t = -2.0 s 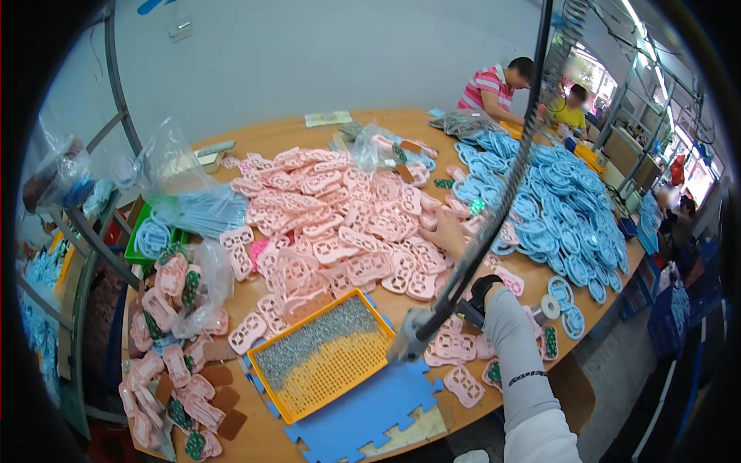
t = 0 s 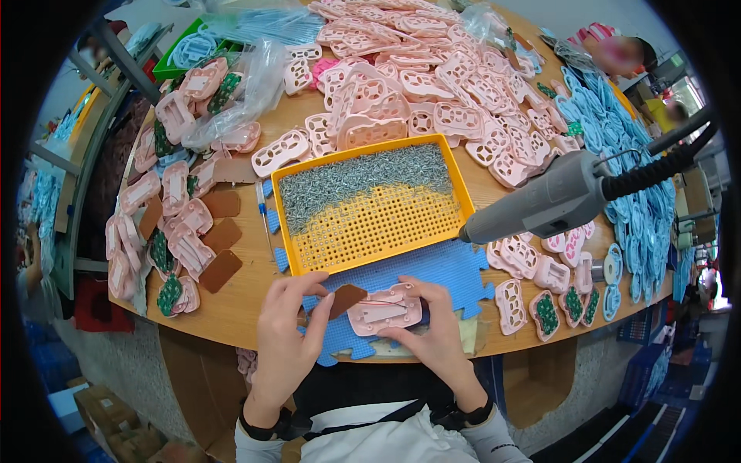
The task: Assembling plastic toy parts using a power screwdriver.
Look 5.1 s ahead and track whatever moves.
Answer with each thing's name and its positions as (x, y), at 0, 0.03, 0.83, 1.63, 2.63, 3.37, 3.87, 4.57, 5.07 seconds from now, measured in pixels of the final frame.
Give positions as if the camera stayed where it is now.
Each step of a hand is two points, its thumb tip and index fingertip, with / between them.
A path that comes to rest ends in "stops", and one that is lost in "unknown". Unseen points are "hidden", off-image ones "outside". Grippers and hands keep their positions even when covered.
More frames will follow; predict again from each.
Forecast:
pink plastic back shell: (384, 313) (384, 313) (388, 298) (386, 295) (379, 290) (378, 291) (382, 291) (376, 291) (376, 289)
green and brown circuit board: (344, 301) (343, 303) (397, 300) (396, 300) (394, 302) (394, 322) (386, 324) stops
left hand: (324, 304)/(324, 283) (324, 303)/(322, 280) (379, 312)/(375, 285) (383, 312)/(378, 302) (378, 311)/(379, 297) (373, 327)/(380, 307) (364, 324)/(384, 307) (365, 324)/(377, 304) (362, 324)/(375, 302)
right hand: (383, 335)/(405, 295) (383, 333)/(405, 294) (419, 301)/(419, 288) (413, 317)/(412, 304) (413, 324)/(409, 306) (416, 323)/(413, 310) (413, 320)/(405, 305) (413, 321)/(403, 307) (405, 298)/(406, 277)

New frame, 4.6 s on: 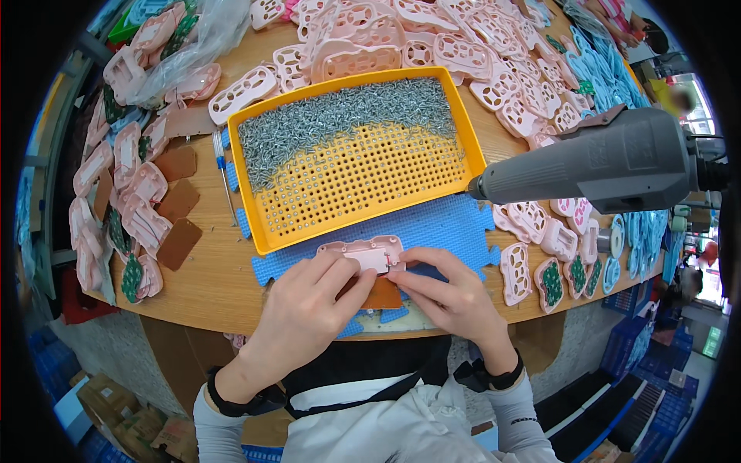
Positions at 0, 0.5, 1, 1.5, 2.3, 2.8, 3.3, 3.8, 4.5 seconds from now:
green and brown circuit board: (377, 295) (377, 293) (381, 293) (381, 294) (363, 272) (365, 263) (369, 263) (367, 265) (365, 267)
left hand: (350, 297)/(364, 273) (347, 297)/(361, 271) (350, 295)/(364, 270) (352, 295)/(368, 268) (353, 283)/(352, 265) (344, 275)/(345, 254) (348, 279)/(353, 251) (363, 300)/(370, 267) (359, 297)/(370, 268)
right hand: (407, 291)/(395, 275) (397, 265)/(398, 238) (393, 267)/(399, 241) (400, 269)/(402, 257) (383, 295)/(379, 277) (391, 295)/(381, 277) (391, 294)/(383, 282) (396, 285)/(407, 250) (625, 221)/(542, 110)

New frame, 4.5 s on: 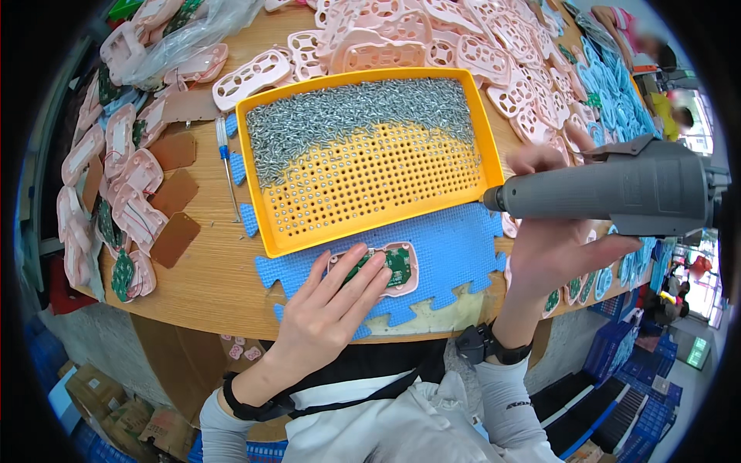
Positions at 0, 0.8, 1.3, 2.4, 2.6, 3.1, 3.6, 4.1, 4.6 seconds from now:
pink plastic back shell: (373, 270) (385, 273) stops
green and brown circuit board: (375, 269) (388, 271) (404, 271) (390, 270) (386, 272) (386, 271) (387, 271) (407, 271) hidden
gray power screwdriver: (608, 191) (342, 203) (285, 239) (506, 318) (512, 332) (495, 335) (502, 327) (321, 265) (266, 274)
left hand: (367, 299)/(381, 271) (371, 310)/(386, 270) (375, 317)/(388, 279) (373, 309)/(392, 275) (370, 308)/(389, 273) unknown
right hand: (639, 248)/(570, 130) (694, 278)/(351, 79) (524, 399)/(284, 117) (621, 437)/(577, 313) (517, 368)/(528, 322) (517, 391)/(497, 323) (528, 358)/(535, 334) (364, 335)/(353, 253) (291, 260)/(310, 216)

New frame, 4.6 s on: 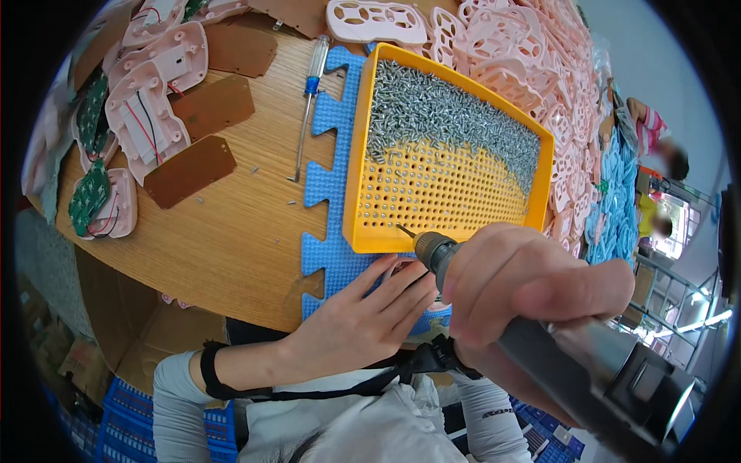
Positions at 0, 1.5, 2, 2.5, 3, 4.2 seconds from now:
gray power screwdriver: (538, 330) (510, 401) (565, 337) (543, 300) (589, 349) (592, 360)
left hand: (397, 328)/(417, 295) (400, 304)/(411, 267) (405, 308)/(412, 271) (407, 307)/(412, 267) (398, 305)/(413, 275) (395, 306)/(413, 279)
right hand: (597, 330)/(584, 288) (487, 421)/(505, 402) (635, 412)/(623, 370) (646, 399)/(631, 311) (639, 424)/(639, 351) (591, 394)/(562, 335)

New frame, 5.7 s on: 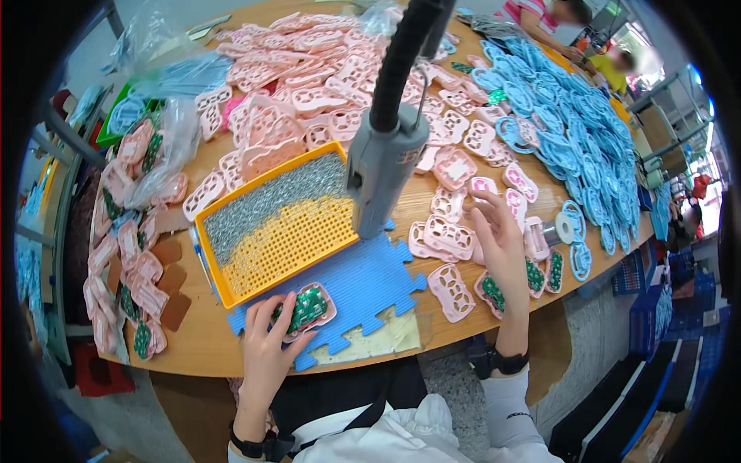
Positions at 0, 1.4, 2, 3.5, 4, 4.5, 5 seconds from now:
pink perforated front cover: hidden hidden hidden (477, 93) (522, 176) (211, 327) (133, 214)
hot pink button pad: hidden hidden hidden (221, 80) (149, 55) (226, 390) (165, 279)
left hand: (309, 336)/(294, 296) (310, 334)/(295, 299) (275, 327)/(269, 292) (208, 76)/(211, 72) (125, 60)/(125, 56) (217, 365)/(218, 362) (135, 237)/(148, 243)
right hand: (478, 213)/(478, 192) (456, 115)/(465, 109) (457, 117)/(460, 108) (486, 82)/(487, 76) (568, 155)/(555, 130) (219, 313)/(214, 303) outside

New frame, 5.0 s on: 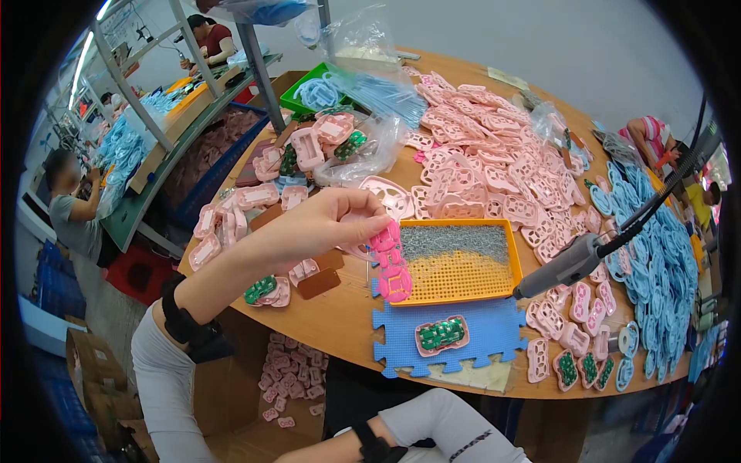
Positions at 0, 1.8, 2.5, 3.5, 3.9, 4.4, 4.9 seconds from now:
pink perforated front cover: (386, 199) (400, 326) (414, 331) (412, 331) (418, 335) (424, 348) (428, 349)
hot pink button pad: (390, 260) (456, 337) (454, 331) (422, 332) (422, 337) (426, 346) (430, 348)
left hand: (384, 217)/(382, 227) (404, 340)/(406, 317) (411, 339)/(415, 316) (408, 339)/(414, 324) (401, 330)/(406, 320) (410, 340)/(401, 340) (415, 353)/(414, 342)
right hand: outside (464, 345)/(464, 329) (456, 343)/(465, 327) (424, 338)/(434, 317) (437, 343)/(433, 330) (440, 350)/(436, 343) (445, 359)/(450, 338)

